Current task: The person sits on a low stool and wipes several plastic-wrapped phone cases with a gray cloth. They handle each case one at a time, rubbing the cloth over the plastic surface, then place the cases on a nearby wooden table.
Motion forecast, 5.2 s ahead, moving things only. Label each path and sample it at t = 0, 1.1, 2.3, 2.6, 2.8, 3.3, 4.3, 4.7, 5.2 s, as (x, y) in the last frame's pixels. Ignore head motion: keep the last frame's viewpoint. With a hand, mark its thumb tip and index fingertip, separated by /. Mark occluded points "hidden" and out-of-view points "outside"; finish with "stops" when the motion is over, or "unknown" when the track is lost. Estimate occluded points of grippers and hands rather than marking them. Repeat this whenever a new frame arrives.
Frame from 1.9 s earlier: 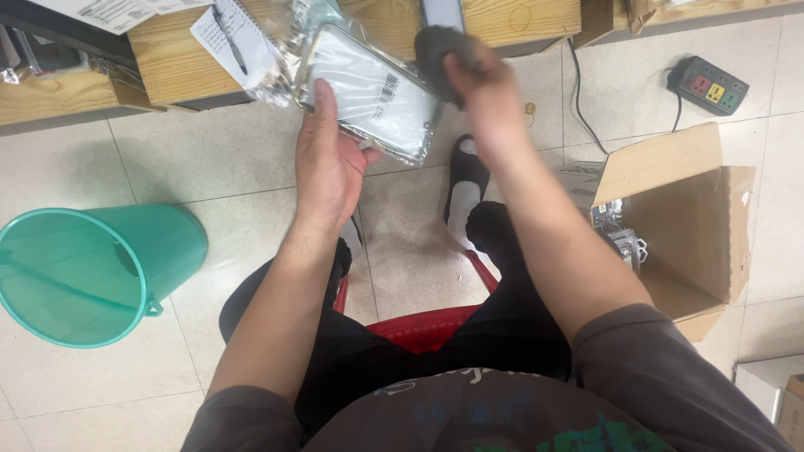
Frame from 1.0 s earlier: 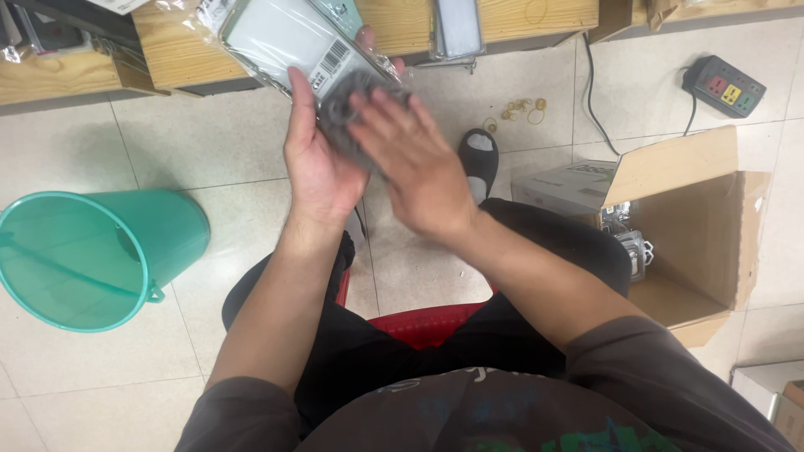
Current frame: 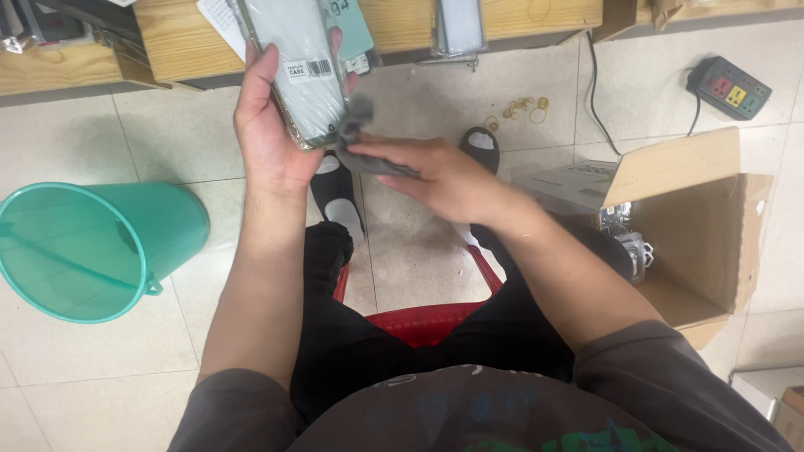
gray cloth: (364, 148) (378, 157) (524, 52) (520, 40) (508, 46) (533, 42) (402, 125) (366, 204) (413, 79)
wrapped olive-green phone case with gold trim: (299, 63) (330, 62) (375, 89) (405, 100) (405, 99) (410, 115) (378, 100) (340, 75) (411, 131)
left hand: (278, 59)/(279, 31) (313, 57)/(332, 34) (401, 104)/(380, 64) (397, 99)/(378, 44) (389, 90)/(396, 66) (366, 117)/(435, 88) (355, 90)/(391, 77) (293, 59)/(357, 37) (373, 86)/(438, 82)
right hand: (384, 185)/(356, 154) (419, 147)/(406, 114) (528, 41)/(552, 4) (507, 38)/outside (499, 42)/outside (517, 40)/(554, 1) (416, 137)/(392, 105) (368, 219)/(355, 183) (445, 123)/(415, 76)

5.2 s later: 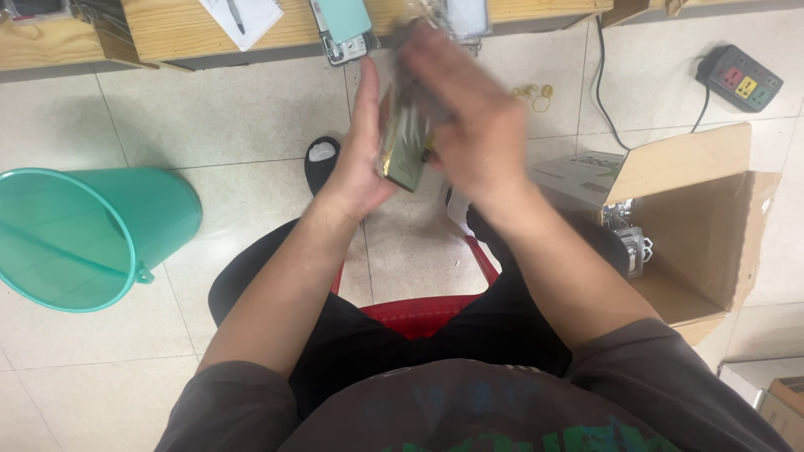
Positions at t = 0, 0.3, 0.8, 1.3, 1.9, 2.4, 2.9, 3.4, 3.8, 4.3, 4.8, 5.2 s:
gray cloth: (412, 63) (352, 150) (487, 41) (477, 32) (526, 17) (412, 102) (555, 21) (481, 39) (494, 24) (391, 149) (377, 125) (453, 44)
wrapped olive-green phone case with gold trim: (408, 119) (376, 83) (401, 76) (436, 110) (452, 124) (432, 157) (442, 125) (453, 146) (419, 92) (380, 81) (318, 106) (303, 39)
left hand: (368, 70)/(439, 66) (300, 80)/(390, 53) (372, 101)/(377, 40) (417, 114)/(407, 34) (430, 132)/(430, 62) (426, 132)/(429, 109) (416, 107)/(413, 79) (416, 112)/(439, 81) (382, 89)/(377, 62) (342, 57)/(336, 42) (274, 36)/(257, 47) (238, 14)/(235, 2)
right hand: (445, 110)/(414, 60) (365, 170)/(340, 149) (516, 41)/(515, 11) (472, 64)/(476, 17) (523, 16)/outside (408, 109)/(403, 76) outside (464, 50)/(476, 13) (489, 26)/outside (395, 144)/(372, 124) (362, 154)/(352, 113) (444, 63)/(450, 18)

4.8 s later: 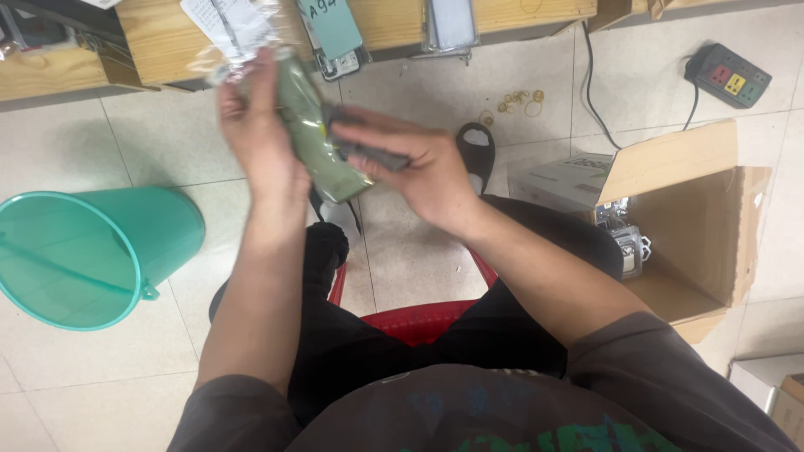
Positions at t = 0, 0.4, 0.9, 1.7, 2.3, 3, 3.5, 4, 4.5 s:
gray cloth: (367, 144) (435, 66) (449, 62) (384, 184) (469, 89) (486, 191) (451, 178) (452, 173) (449, 170)
wrapped olive-green phone case with gold trim: (312, 128) (298, 66) (345, 81) (298, 87) (449, 19) (461, 9) stops
left hand: (267, 65)/(252, 75) (233, 47)/(231, 35) (269, 57)/(276, 40) (186, 49)/(235, 23) (295, 87)/(315, 85) (384, 96)/(387, 73) (386, 88)/(375, 47) (390, 95)/(358, 47) (387, 100)/(371, 53)
right hand: (353, 172)/(342, 135) (428, 84)/(431, 42) (452, 59)/(443, 46) (354, 152)/(352, 148) (450, 62)/(468, 63) (470, 196)/(473, 161) (429, 186)/(439, 154) stops

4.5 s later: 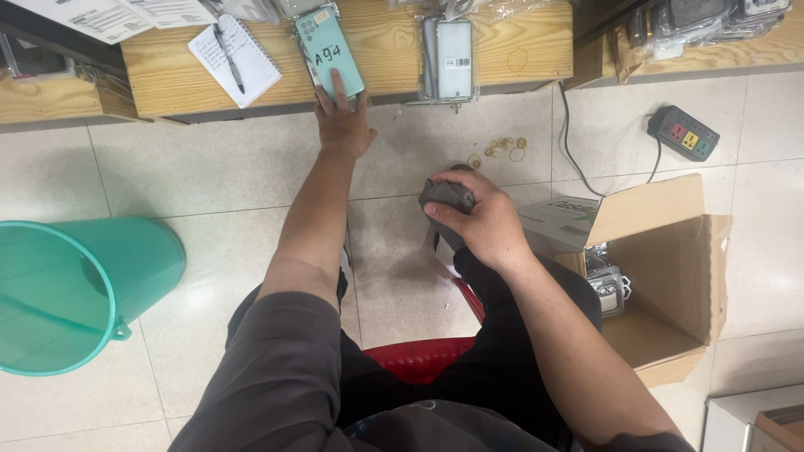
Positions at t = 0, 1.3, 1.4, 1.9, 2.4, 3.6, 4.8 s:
gray cloth: (446, 203) (478, 228) (457, 263) outside outside outside outside
wrapped mint phone case marked A94: (329, 53) (411, 307) (404, 349) (372, 394) outside outside outside
left hand: (380, 135)/(367, 92) (392, 345)/(386, 284) (371, 369)/(390, 310) outside/(322, 358) outside/(370, 425) outside/(399, 440) outside
right hand: (430, 215)/(435, 189) (493, 256)/(490, 222) (481, 287)/(460, 255) outside outside outside outside

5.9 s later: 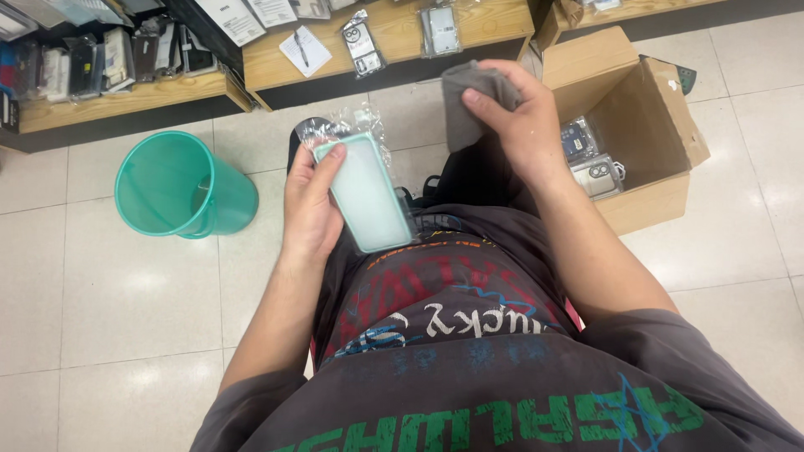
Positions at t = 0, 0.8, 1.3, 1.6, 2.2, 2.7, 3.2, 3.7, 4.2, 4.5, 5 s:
gray cloth: (472, 103) (413, 208) (393, 167) (407, 116) (322, 171) (372, 87) (319, 157) (353, 177) (407, 118) (437, 86) (399, 97)
wrapped mint phone case marked A94: (364, 192) (331, 171) (361, 226) (336, 250) (350, 161) (343, 173) (339, 154) (320, 151) (349, 163) (355, 171) (356, 158)
left hand: (343, 157)/(337, 152) (294, 129)/(320, 146) (316, 176)/(387, 163) (291, 232)/(345, 202) (284, 156)/(326, 118) (311, 156)/(327, 121) (288, 149)/(313, 111) (278, 139)/(325, 119) (273, 172)/(348, 137) (267, 217)/(356, 149) (310, 180)/(347, 141)
right hand: (468, 104)/(476, 80) (408, 217)/(401, 196) (389, 165)/(390, 138) (423, 95)/(415, 77) (325, 201)/(312, 165) (383, 71)/(377, 72) (352, 184)/(309, 158) (368, 178)/(352, 161) (420, 112)/(417, 104) (450, 73)/(446, 73) (415, 123)/(401, 88)

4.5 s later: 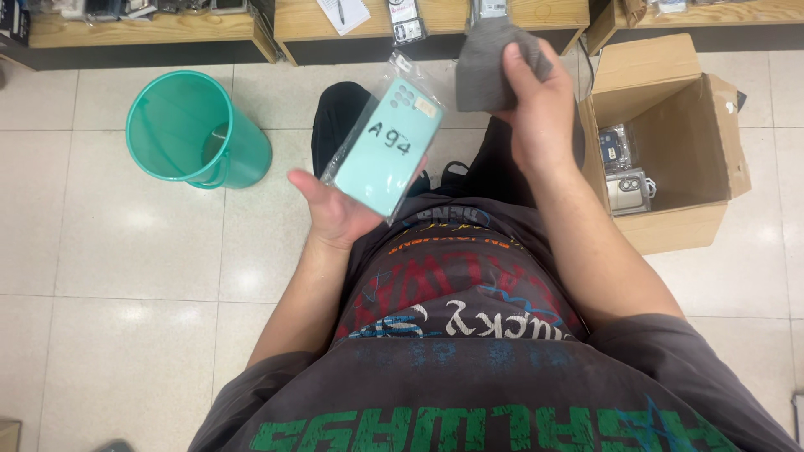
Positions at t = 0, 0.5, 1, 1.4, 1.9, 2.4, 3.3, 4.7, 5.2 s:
gray cloth: (492, 68) (449, 73) (355, 173) (461, 80) (389, 145) (388, 139) (425, 19) (464, 55) (557, 15)
wrapped mint phone case marked A94: (388, 146) (394, 133) (364, 103) (382, 101) (405, 104) (403, 98) (420, 84) (469, 136) (432, 70)
left hand: (291, 181)/(391, 122) (342, 148)/(386, 113) (306, 112)/(353, 80) (325, 105)/(370, 85) (337, 122)/(398, 99) (327, 117)/(390, 84) (420, 101)/(407, 64) (469, 105)/(472, 78) (408, 67)/(402, 27)
right hand: (511, 56)/(505, 54) (460, 105)/(453, 63) (382, 201)/(348, 168) (465, 98)/(460, 61) (402, 185)/(364, 155) (409, 177)/(367, 144) (458, 58)/(418, 2) (460, 79)/(453, 58) (572, 2)/(568, 4)

